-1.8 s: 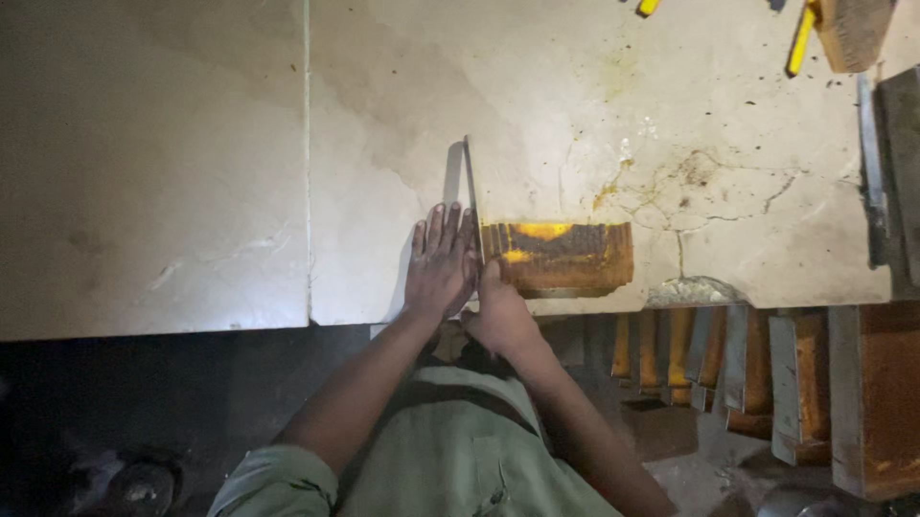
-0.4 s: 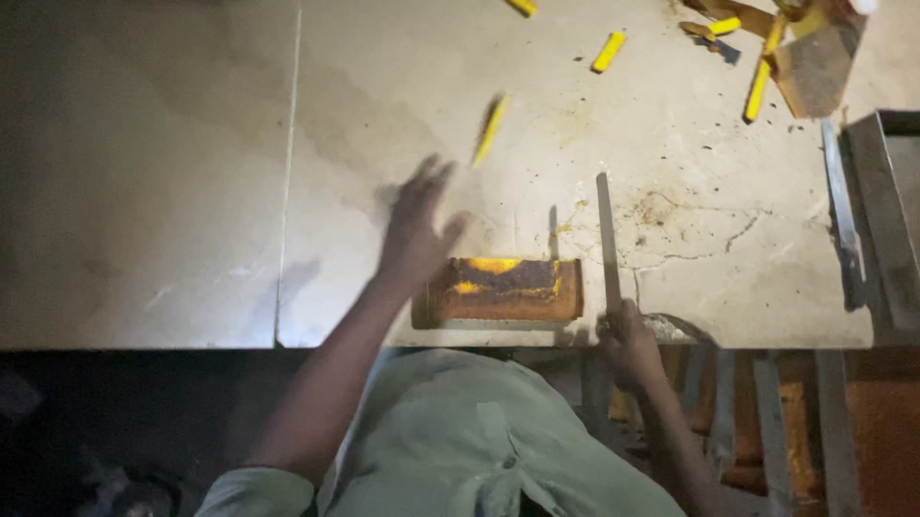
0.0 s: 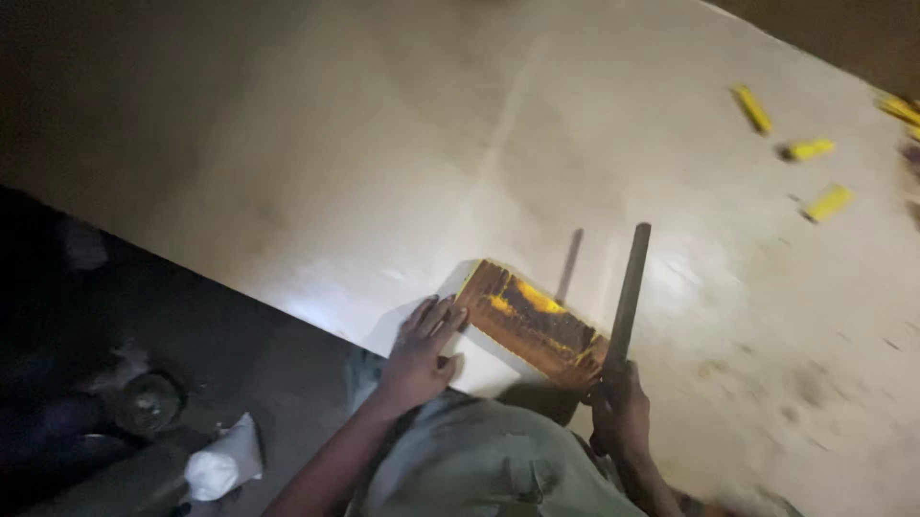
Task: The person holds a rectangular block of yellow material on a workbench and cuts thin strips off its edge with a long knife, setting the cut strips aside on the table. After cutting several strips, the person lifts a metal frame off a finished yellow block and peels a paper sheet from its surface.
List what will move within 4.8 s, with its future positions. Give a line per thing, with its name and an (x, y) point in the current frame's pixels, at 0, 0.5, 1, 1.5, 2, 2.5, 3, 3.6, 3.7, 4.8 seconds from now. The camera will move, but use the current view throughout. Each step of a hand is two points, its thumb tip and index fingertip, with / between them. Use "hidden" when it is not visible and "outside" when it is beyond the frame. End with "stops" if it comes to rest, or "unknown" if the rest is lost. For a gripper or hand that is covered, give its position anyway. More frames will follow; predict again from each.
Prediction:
sliced yellow block with brown crust: (529, 323) outside outside hidden hidden hidden hidden hidden hidden hidden
long knife with brown wooden handle: (628, 316) outside outside (426, 179) (806, 301) (628, 412) (810, 296) (809, 172) (860, 178) outside
short yellow strip: (827, 203) (827, 203) (827, 203) (827, 203) (827, 203) (827, 203) (827, 203) (830, 147) (874, 144) hidden
short yellow strip: (809, 149) (809, 149) (809, 149) (809, 149) (809, 149) (809, 149) (809, 149) (827, 118) (892, 115) hidden
short yellow strip: (752, 109) (752, 109) (752, 109) (752, 109) (752, 109) (752, 109) (752, 109) (789, 97) (848, 92) hidden
left hand: (453, 354)/(457, 304) (232, 99)/(165, 31) unknown
right hand: (597, 384)/(604, 375) (257, 80)/(261, 58) (196, 15)/outside (452, 245)/(462, 223) (757, 330)/(766, 319) (622, 472)/(631, 448) (804, 329)/(796, 316) (753, 218)/(751, 223) (794, 222)/(795, 224) outside

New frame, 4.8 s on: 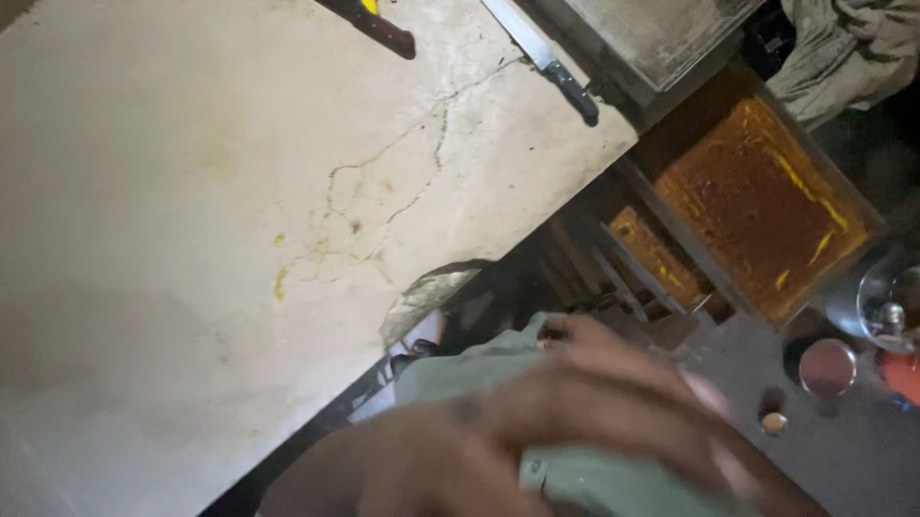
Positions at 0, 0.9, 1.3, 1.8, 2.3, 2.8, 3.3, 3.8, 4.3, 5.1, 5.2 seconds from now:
long knife with black handle: (535, 47) (535, 47) (535, 47) (535, 47) (535, 47) (535, 47) (526, 60) (378, 128) outside hidden hidden
rectangular metal baking tray: (747, 194) (747, 194) (730, 200) (739, 256) (370, 278) (321, 291) (328, 277) (332, 268) (324, 261) (310, 293) (311, 289)
large yellow slab with brown crust: (750, 197) (750, 197) (736, 204) (580, 236) (362, 281) (321, 294) (331, 282) (329, 278) (322, 268) (301, 296) (305, 292)
left hand: outside/(666, 516) (435, 388)/(440, 381) (447, 422)/(445, 424) (395, 409)/(390, 401) (269, 349)/(262, 314) (255, 372)/(213, 364) (219, 310)/(188, 316) (245, 275)/(215, 273) (225, 273)/(201, 274) (249, 309)/(218, 283) (245, 307)/(231, 283)
right hand: (540, 346)/(533, 335) (558, 312)/(558, 310) (637, 244)/(654, 230) (821, 227)/(836, 250) (408, 344)/(411, 328) (497, 125)/(501, 124) (533, 116)/(531, 104) (340, 185)/(288, 196) (345, 142)/(315, 171) (502, 201)/(469, 153) (490, 189)/(467, 150)

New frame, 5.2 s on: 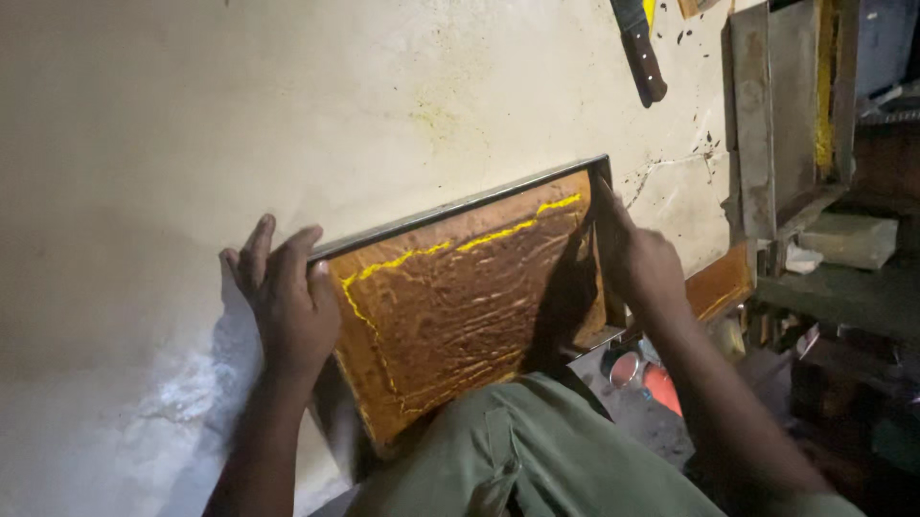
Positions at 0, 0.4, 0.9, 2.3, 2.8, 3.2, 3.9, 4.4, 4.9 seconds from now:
long knife with black handle: hidden hidden (719, 333) (492, 438) (597, 489) outside (717, 134) stops
rectangular metal baking tray: (467, 302) (465, 295) (462, 239) (491, 262) (499, 270) (477, 259) (420, 259) (397, 265) (388, 233)
large yellow slab with brown crust: (467, 306) (464, 297) (463, 241) (486, 272) (491, 280) (474, 266) (416, 267) hidden hidden
left hand: (317, 270)/(310, 235) (316, 255)/(308, 233) (322, 304)/(288, 284) (297, 254)/(280, 225) (328, 241)/(327, 218) (299, 233)/(295, 210) (223, 256)/(206, 267) (190, 398)/(152, 369) (215, 301)/(199, 272)
right hand: (617, 244)/(609, 196) (635, 332)/(616, 286) (528, 346)/(480, 304) (372, 317)/(356, 268) (412, 397)/(382, 356) (515, 370)/(496, 325) (534, 154)/(541, 144) (561, 223)/(556, 207) (514, 206)/(513, 201)

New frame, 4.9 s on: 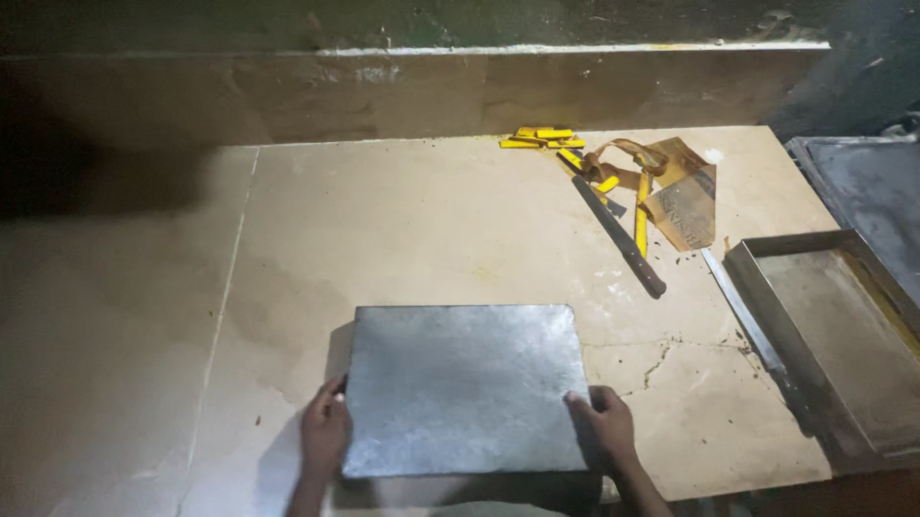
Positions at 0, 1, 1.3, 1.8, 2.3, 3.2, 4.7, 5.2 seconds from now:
long knife with brown wooden handle: (618, 234) (618, 234) (618, 234) (618, 234) (618, 234) (642, 331) (624, 318) (624, 318)
rectangular metal baking tray: (463, 388) (483, 271) (572, 332) (818, 293) (840, 302) hidden (837, 294) (837, 294)
large greasy newspaper sheet: hidden (462, 396) (462, 396) (462, 396) (462, 396) (462, 396) (682, 299) (646, 169)
left hand: (337, 393)/(339, 376) (326, 349)/(331, 309) (430, 359)/(426, 325) (588, 380)/(586, 344) (499, 434)/(494, 412) (368, 374)/(362, 350) (496, 482)/(489, 458) (382, 438)/(371, 427)
right hand: (577, 397)/(582, 399) (671, 355)/(658, 309) (711, 398)/(710, 361) (839, 384)/(862, 387) (804, 377)/(887, 369) (667, 400)/(677, 383) (732, 245)/(732, 218) (580, 310)/(578, 277)

